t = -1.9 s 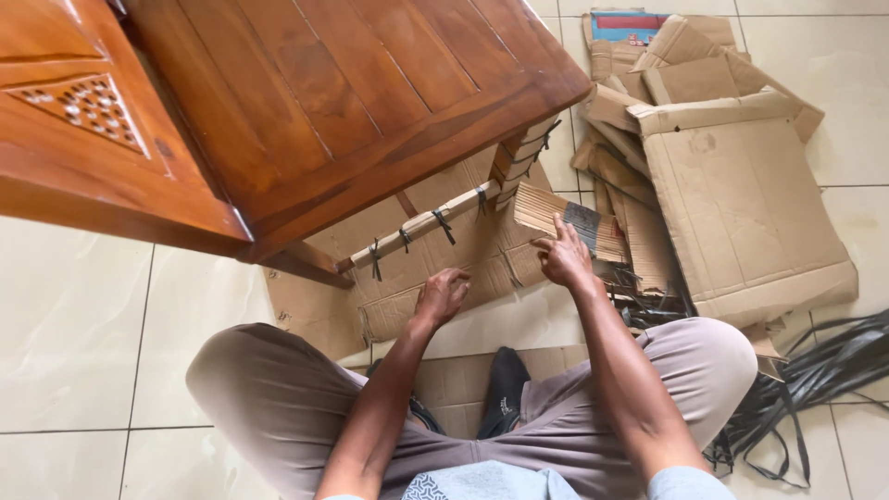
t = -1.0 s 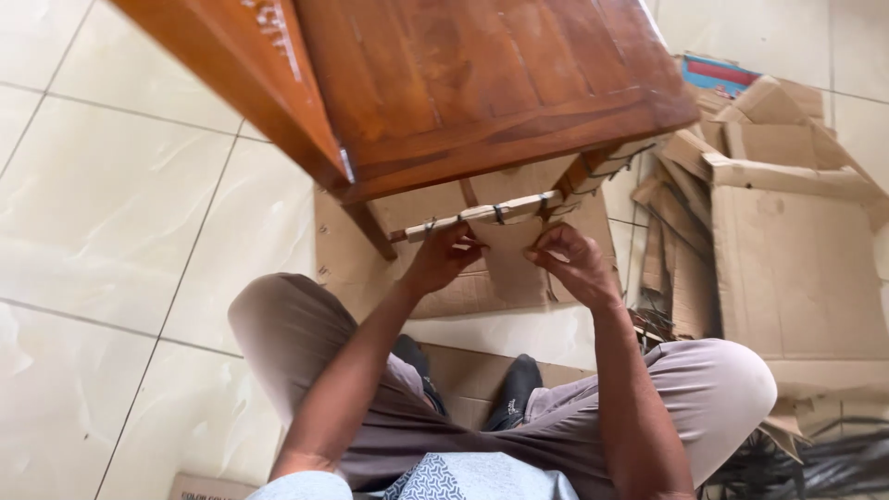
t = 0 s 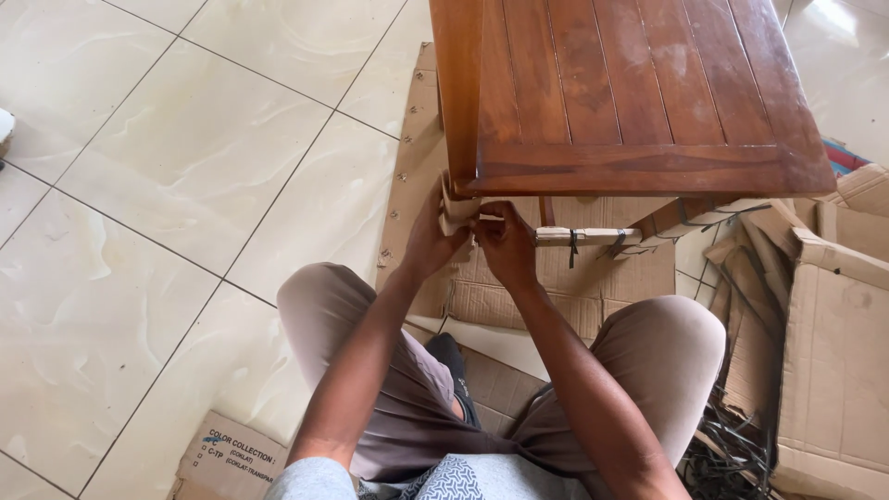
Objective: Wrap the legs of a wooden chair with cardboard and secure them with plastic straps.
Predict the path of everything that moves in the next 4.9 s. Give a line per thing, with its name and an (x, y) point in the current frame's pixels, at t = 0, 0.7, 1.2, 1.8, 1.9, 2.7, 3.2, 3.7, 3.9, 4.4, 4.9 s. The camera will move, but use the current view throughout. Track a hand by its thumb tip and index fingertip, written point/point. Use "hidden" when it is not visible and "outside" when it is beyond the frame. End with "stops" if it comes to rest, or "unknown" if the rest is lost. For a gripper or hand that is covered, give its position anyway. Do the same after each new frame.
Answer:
wooden chair: (590, 90) (602, 92) (625, 86) (634, 68) (639, 65) (640, 68) (636, 66) (652, 77) stops
small cardboard piece: (458, 211) (459, 206) (502, 190) (532, 196) (530, 198) (547, 201) (568, 227) (564, 231) (565, 234) (558, 229) (565, 236)
large flat cardboard sheet: (535, 243) (535, 243) (552, 207) (550, 191) stops
left hand: (473, 229)/(444, 172) (479, 207)/(466, 188) (531, 192)/(505, 177) (568, 206)/(543, 174) (567, 209)/(532, 164) (575, 206)/(551, 181) (600, 232)/(570, 207) (603, 246)/(561, 218) (605, 248)/(561, 216) (611, 241)/(549, 204) (608, 249)/(555, 198)
right hand: (472, 223)/(484, 214) (656, 199)/(719, 200) (681, 132)/(769, 137) (746, 115)/(804, 105) (721, 129)/(770, 119) (668, 142)/(748, 119) (726, 150)/(773, 117) (657, 247)/(663, 244) (640, 286)/(651, 284) (636, 348)/(638, 346) (647, 369)/(637, 363)

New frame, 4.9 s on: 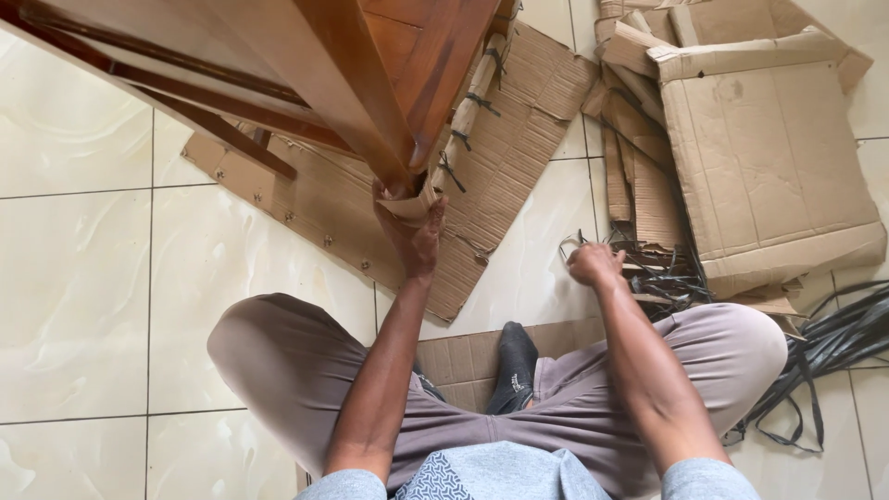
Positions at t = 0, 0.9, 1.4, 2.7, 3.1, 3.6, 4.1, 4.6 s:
black plastic strap: (571, 246) (526, 230) (503, 210) (433, 188) (408, 181) (380, 197) (406, 203) (425, 205)
left hand: (452, 197)/(380, 178) (450, 196)/(406, 176) (454, 211)/(410, 176) (393, 165)/(409, 184) (395, 166)/(397, 170) (393, 192)/(394, 195) (413, 196)/(405, 197) (416, 204)/(410, 204)
right hand: (576, 264)/(568, 263) (523, 229)/(521, 215) (484, 180)/(492, 198) (395, 201)/(423, 200) (393, 204)/(428, 201) (399, 195)/(427, 188) (432, 200)/(434, 201) (432, 218)/(437, 223)

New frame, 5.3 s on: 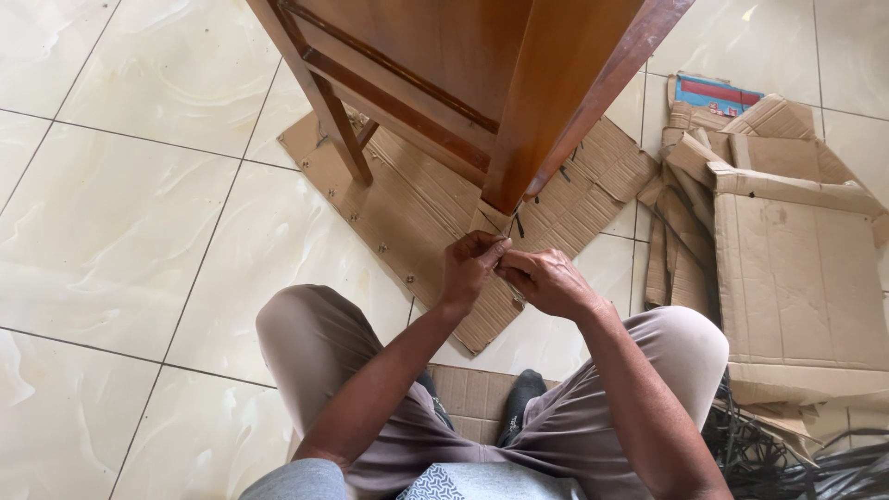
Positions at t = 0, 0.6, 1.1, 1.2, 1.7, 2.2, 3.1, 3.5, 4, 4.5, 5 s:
black plastic strap: (501, 247) (501, 249) (499, 248) (503, 242) (500, 231) (500, 229) (500, 226) (499, 232) (503, 231) (503, 225) (505, 224)
left hand: (513, 244)/(505, 242) (511, 246)/(506, 243) (503, 253)/(501, 239) (500, 255)/(500, 244) (500, 238)/(495, 232) (458, 213)/(481, 224) (494, 235)/(494, 226) (495, 239)/(494, 238) (492, 241)/(493, 240) (483, 235)/(490, 228) (479, 231)/(490, 225)
right hand: (498, 273)/(513, 277) (515, 234)/(514, 230) (510, 233)/(510, 236) (508, 239)/(511, 238) (509, 243)/(505, 237) (507, 234)/(509, 233) (504, 237)/(503, 234) (508, 244)/(506, 236) (517, 234)/(519, 229) (521, 230)/(525, 225) (522, 228)/(527, 225)

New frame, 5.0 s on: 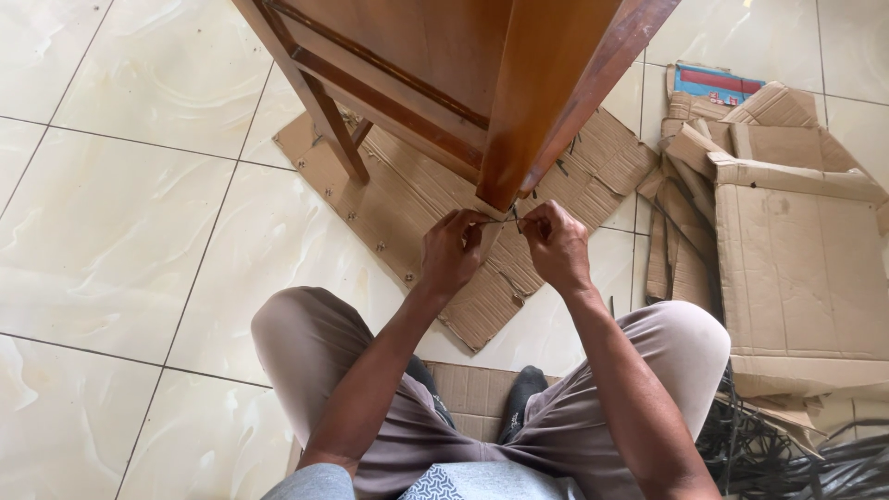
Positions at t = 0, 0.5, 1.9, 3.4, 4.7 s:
right hand: (520, 225)/(525, 222) (509, 233)/(506, 224) (503, 228)/(503, 226) (500, 236)/(499, 226) (523, 216)/(530, 222)

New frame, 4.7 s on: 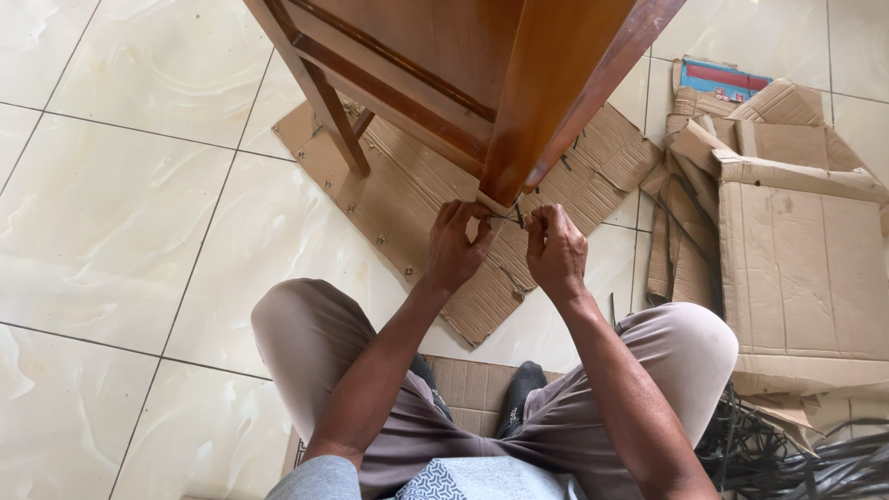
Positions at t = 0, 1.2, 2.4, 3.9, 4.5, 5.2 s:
black plastic strap: (613, 306) (613, 306) (595, 309) (570, 249) (517, 222) (510, 252)
left hand: (483, 223)/(488, 215) (522, 287)/(519, 285) (524, 296)/(525, 289) (476, 212)/(471, 210) (478, 199)/(483, 204) (459, 237)/(462, 241)
right hand: (530, 215)/(537, 221) (643, 279)/(650, 279) (586, 333)/(588, 330) (571, 216)/(568, 223) (519, 211)/(519, 218) (515, 271)/(511, 273)

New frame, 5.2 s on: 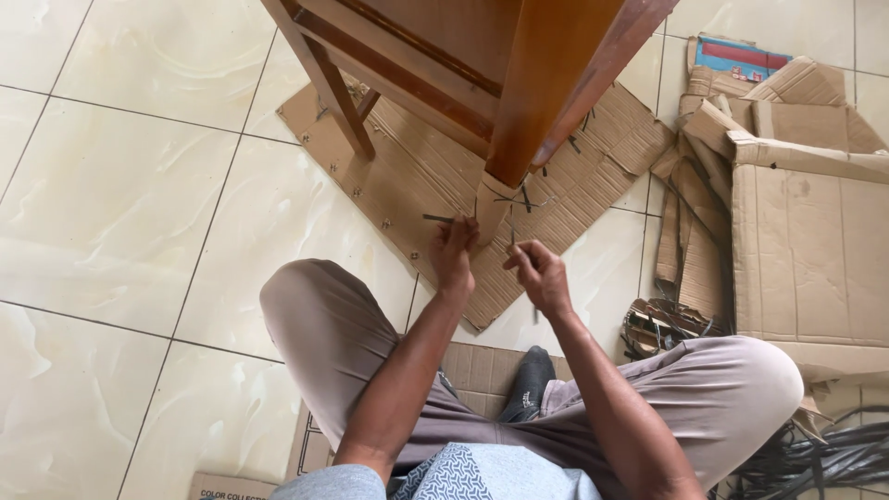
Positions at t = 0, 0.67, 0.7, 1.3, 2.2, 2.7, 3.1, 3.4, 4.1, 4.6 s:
black plastic strap: (508, 232) (489, 240) (488, 240) (497, 237) (497, 234) (491, 241) (485, 224) (476, 217) (484, 212) (486, 214)
left hand: (457, 219)/(461, 223) (482, 234)/(482, 239) (481, 235)/(481, 241) (501, 246)/(498, 252) (508, 260)/(504, 259) (478, 254)/(480, 245) (454, 245)/(455, 237) (437, 223)/(438, 217) (460, 171)/(455, 169) (479, 174)/(481, 176)
right hand: (514, 252)/(510, 253) (489, 256)/(488, 255) (489, 256)/(487, 255) (502, 240)/(500, 238) (495, 239)/(496, 233) (499, 236)/(505, 226) (511, 224)/(509, 217) (497, 232)/(499, 229) (504, 218)/(509, 218) (513, 190)/(525, 187)

